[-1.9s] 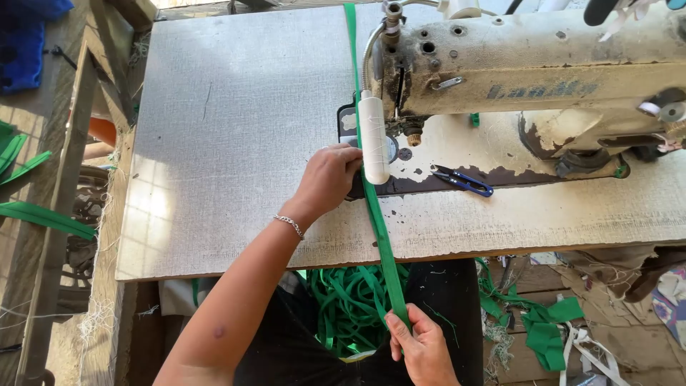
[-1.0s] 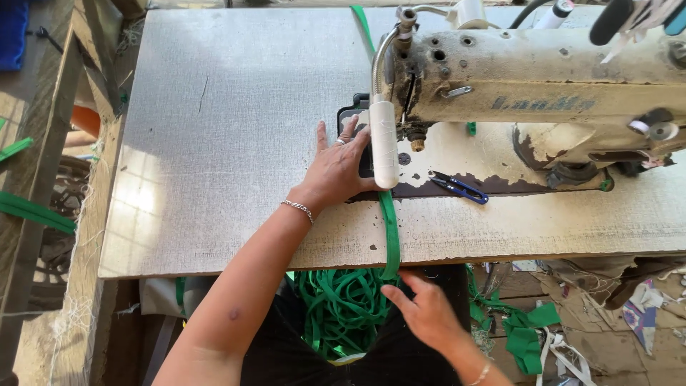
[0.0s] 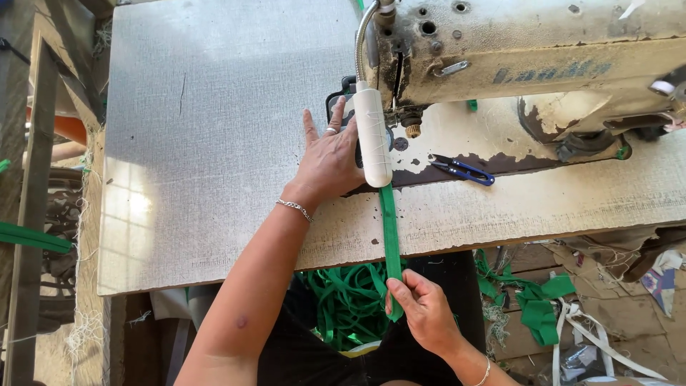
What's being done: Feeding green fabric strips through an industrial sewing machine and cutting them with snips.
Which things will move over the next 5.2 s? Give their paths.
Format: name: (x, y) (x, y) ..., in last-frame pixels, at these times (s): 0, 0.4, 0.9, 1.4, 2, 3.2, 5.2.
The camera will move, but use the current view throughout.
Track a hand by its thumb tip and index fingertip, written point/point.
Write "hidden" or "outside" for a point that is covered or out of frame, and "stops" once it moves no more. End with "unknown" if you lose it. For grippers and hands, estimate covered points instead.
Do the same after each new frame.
long green fabric strip: (389, 220) (386, 221) (390, 223) (391, 226) (385, 223) (388, 222) (374, 183)
left hand: (387, 174)/(369, 107) (386, 178)/(370, 119) (384, 215)/(383, 197) (384, 221)/(389, 198) (388, 223)/(390, 180) (393, 223)/(388, 178) (394, 227)/(386, 187)
right hand: (391, 282)/(395, 305) (386, 282)/(371, 284) (399, 286)/(392, 298) (399, 284)/(389, 295) (386, 275)/(378, 288) (393, 268)/(384, 283) unknown

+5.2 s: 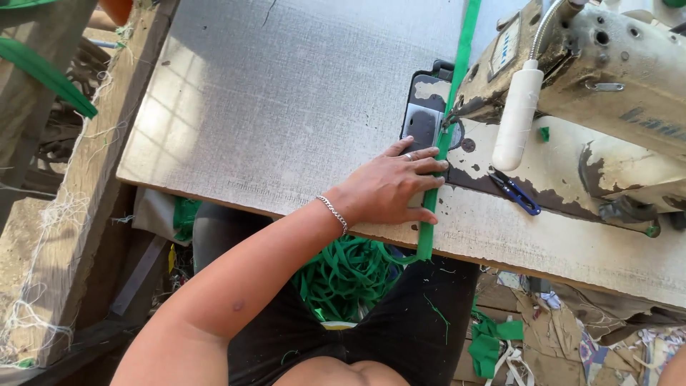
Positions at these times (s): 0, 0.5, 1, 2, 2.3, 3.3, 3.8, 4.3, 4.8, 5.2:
long green fabric strip: (435, 177) (407, 158) (418, 144) (410, 166) (411, 166) (408, 179) (402, 189) (395, 195) (409, 203) (389, 197)
blue thread snips: (516, 192) (516, 192) (516, 189) (402, 214) (406, 226) (425, 235) (397, 262) (379, 285) (423, 239) (368, 300)
left hand: (441, 225)/(442, 185) (400, 238)/(383, 213) (344, 224)/(360, 218) (336, 280)/(338, 268) (339, 282)/(337, 269) (336, 300)/(354, 290) (340, 318)/(357, 295) (342, 320)/(361, 298) (365, 358)/(373, 331) (371, 252)/(375, 247)

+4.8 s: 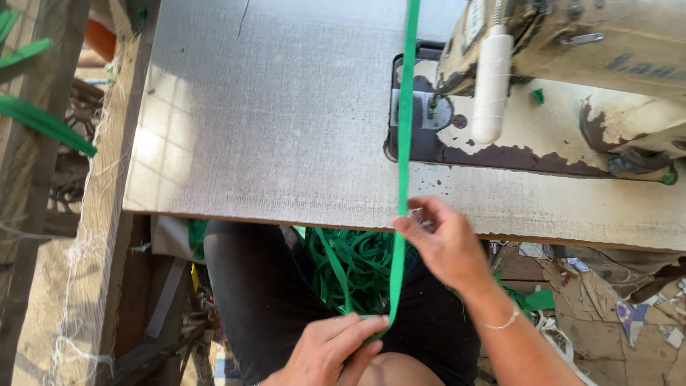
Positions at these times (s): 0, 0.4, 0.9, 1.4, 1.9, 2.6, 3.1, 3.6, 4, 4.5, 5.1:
long green fabric strip: (403, 188) (381, 184) (398, 193) (399, 194) (397, 193) (413, 193) (400, 199) (403, 193) (418, 191) (410, 196) (421, 192)
blue thread snips: (423, 221) (377, 288) (416, 272) (430, 270) (435, 268) (441, 272) (446, 262) (428, 247) (434, 233) (421, 260) (421, 260)
left hand: (380, 345)/(385, 318) (373, 242)/(378, 236) (389, 252)/(397, 261) (398, 256)/(404, 250) (407, 262)/(405, 257) (418, 262)/(410, 244) (401, 243)/(404, 253) (406, 262)/(406, 272) (383, 260)/(389, 268) (394, 267)/(397, 275) (384, 263)/(391, 272)
right hand: (397, 222)/(403, 206) (378, 286)/(383, 248) (394, 272)/(400, 260) (419, 277)/(426, 254) (418, 278)/(426, 260) (421, 278)/(433, 263) (421, 269)/(426, 267) (406, 244)/(422, 262) (414, 239)/(417, 245) (425, 266)/(424, 250) (419, 267)/(425, 252)

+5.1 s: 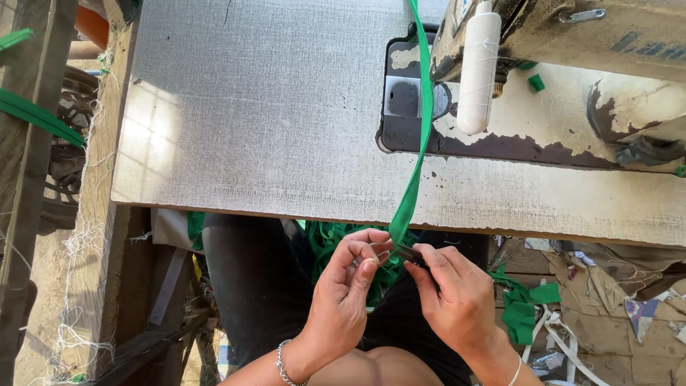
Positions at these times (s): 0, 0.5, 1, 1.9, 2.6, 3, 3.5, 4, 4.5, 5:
long green fabric strip: (414, 184) (406, 175) (400, 180) (395, 180) (396, 177) (391, 172) (395, 173) stops
blue thread snips: (412, 255) (461, 263) (455, 275) (451, 250) (421, 274) (425, 277) (433, 262) (423, 262) (427, 258) (433, 252)
left hand: (370, 259)/(378, 268) (363, 262)/(352, 265) (401, 261)/(412, 259) (400, 266)/(401, 262) (387, 257)/(381, 236) (405, 263)/(392, 237) stops
right hand: (410, 263)/(416, 247) (437, 250)/(442, 254) (436, 261)/(423, 256) (417, 256)/(415, 248) (417, 285)/(418, 265) (415, 287)/(427, 265) (430, 279)/(436, 259) (419, 276)/(431, 253) (421, 273)/(437, 247) (432, 272)/(438, 250)

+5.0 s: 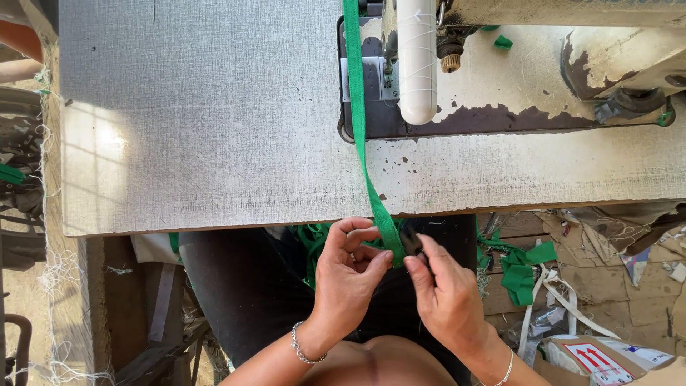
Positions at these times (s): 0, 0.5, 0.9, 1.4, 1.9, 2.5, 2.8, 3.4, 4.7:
long green fabric strip: (362, 161) (351, 154) (382, 142) (340, 141) (342, 140) (346, 142) (342, 142) (351, 142) (353, 147)
blue thread snips: (412, 242) (488, 155) (518, 141) stops
green bottle with red nozzle: (490, 28) (490, 28) (490, 28) (490, 28) (490, 28) (490, 28) (456, 69) (412, 121) (403, 115)
left hand: (390, 255)/(371, 231) (369, 235)/(379, 211) (383, 154)/(387, 98) (330, 74)/(330, 49) (352, 93)/(335, 53) (353, 91)/(336, 50) (350, 91)/(334, 52) (354, 105)/(348, 73) (360, 111)/(351, 68)
right hand: (413, 263)/(417, 238) (484, 167)/(502, 148) (383, 241)/(386, 202) (399, 98)/(408, 83) (451, 87)/(477, 60) (436, 65)/(442, 94) (520, 52)/(526, 77) (437, 136)/(456, 116) (416, 127)/(433, 92)

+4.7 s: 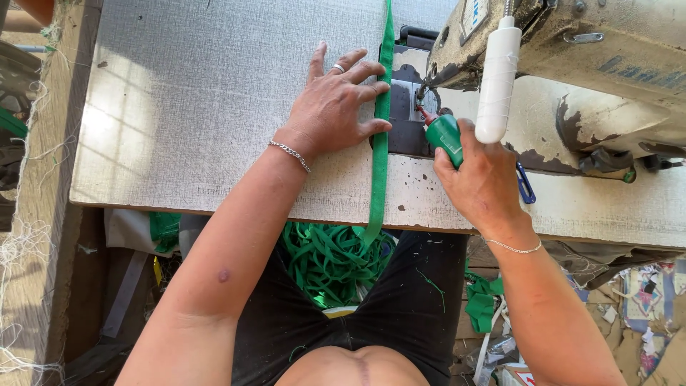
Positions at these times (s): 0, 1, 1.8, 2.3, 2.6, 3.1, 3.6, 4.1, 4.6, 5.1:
long green fabric strip: (379, 159) (380, 154) (385, 144) (386, 147) (388, 177) (410, 164) (406, 165) (408, 161) (410, 166) (408, 168)
blue thread snips: (524, 182) (524, 182) (524, 182) (524, 182) (524, 182) (524, 182) (524, 182) (524, 182) (516, 155) (528, 167)
green bottle with red nozzle: (445, 136) (542, 102) (548, 84) (548, 84) (548, 84) (548, 84) (548, 84) (548, 84) hidden hidden
left hand: (393, 127)/(389, 87) (393, 126)/(389, 86) (401, 50)/(391, 16) (415, 44)/(407, 19) (388, 183)/(412, 178) (412, 125)/(411, 104) (412, 121)/(407, 93) (415, 124)/(407, 95) (421, 149)/(415, 132) (420, 143)/(406, 133)
right hand: (440, 150)/(460, 122) (529, 110)/(551, 101) (475, 154)/(484, 147) (374, 239)/(360, 240) (406, 239)/(399, 280) (397, 254)/(392, 249) (399, 245)/(382, 252) (391, 250)/(377, 262) (511, 166)/(523, 155) (444, 120)/(444, 128)

